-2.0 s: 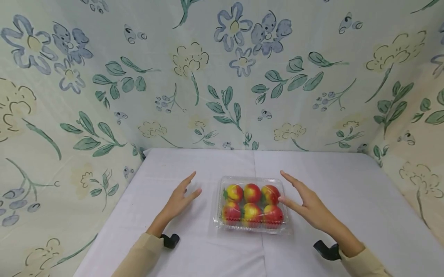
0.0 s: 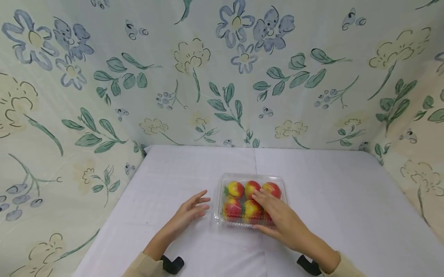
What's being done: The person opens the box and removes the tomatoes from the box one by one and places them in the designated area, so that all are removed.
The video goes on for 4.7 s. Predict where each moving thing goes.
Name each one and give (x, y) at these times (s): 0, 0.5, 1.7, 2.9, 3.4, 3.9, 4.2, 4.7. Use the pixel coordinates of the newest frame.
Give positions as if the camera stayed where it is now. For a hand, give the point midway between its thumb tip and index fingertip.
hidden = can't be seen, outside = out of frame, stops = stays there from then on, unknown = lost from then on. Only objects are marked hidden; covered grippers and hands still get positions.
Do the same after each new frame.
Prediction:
left hand: (209, 199) (212, 205) (218, 217) stops
right hand: (257, 213) (253, 217) (251, 221) stops

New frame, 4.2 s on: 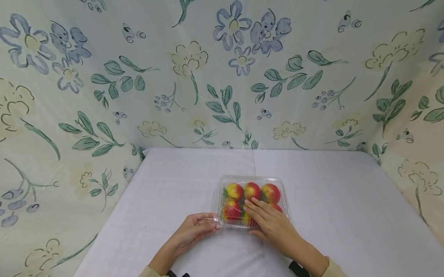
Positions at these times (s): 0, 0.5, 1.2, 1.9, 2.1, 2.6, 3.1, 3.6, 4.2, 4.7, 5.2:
right hand: (251, 223) (250, 223) (250, 222) (250, 221) (249, 222) (250, 221) (250, 221) (249, 219) (254, 218) (257, 217) (259, 210)

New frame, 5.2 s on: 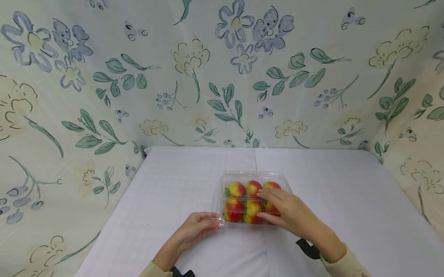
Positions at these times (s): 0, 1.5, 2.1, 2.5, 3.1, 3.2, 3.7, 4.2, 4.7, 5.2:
clear plastic clamshell box: (254, 199) (255, 198) (254, 196) (254, 194) (254, 191) (254, 191) (255, 190) stops
right hand: (261, 208) (278, 182) (286, 167) (292, 161) (295, 158) (295, 159) (294, 162) (293, 162) (290, 159) (288, 157)

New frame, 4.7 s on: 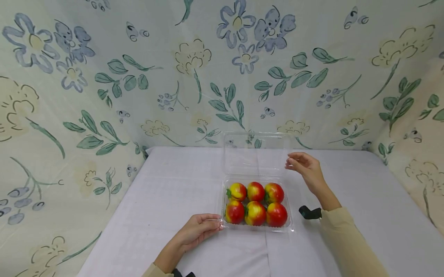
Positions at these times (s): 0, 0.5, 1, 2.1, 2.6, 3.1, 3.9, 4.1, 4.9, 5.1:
left hand: (224, 222) (224, 222) (224, 222) (224, 222) (224, 222) (224, 222) (224, 222) (224, 223) (219, 209) (217, 204)

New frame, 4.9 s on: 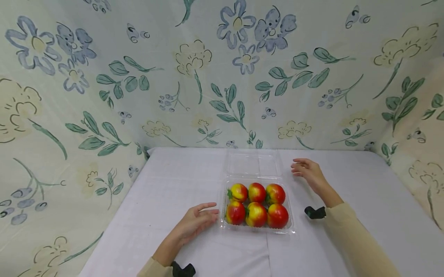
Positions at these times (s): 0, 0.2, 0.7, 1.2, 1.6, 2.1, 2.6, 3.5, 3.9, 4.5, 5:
left hand: (219, 210) (218, 205) (219, 195) (224, 191) (226, 191) stops
right hand: (297, 162) (299, 162) (301, 163) (300, 167) (296, 176) (289, 191) (285, 202) (282, 211) (280, 213) stops

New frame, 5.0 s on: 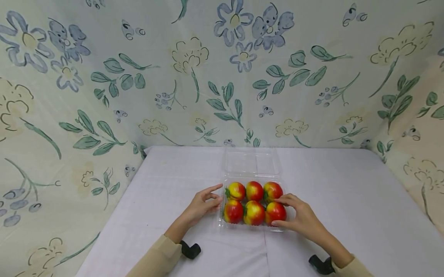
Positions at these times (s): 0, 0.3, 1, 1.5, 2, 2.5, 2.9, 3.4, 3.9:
red and yellow tomato: (275, 213) (275, 213) (276, 211) (276, 211) (278, 210) (280, 207) (280, 204) (282, 200) (284, 195)
right hand: (276, 214) (277, 213) (279, 210) (279, 209) (281, 208) (284, 206) (287, 203) (292, 201) (295, 197)

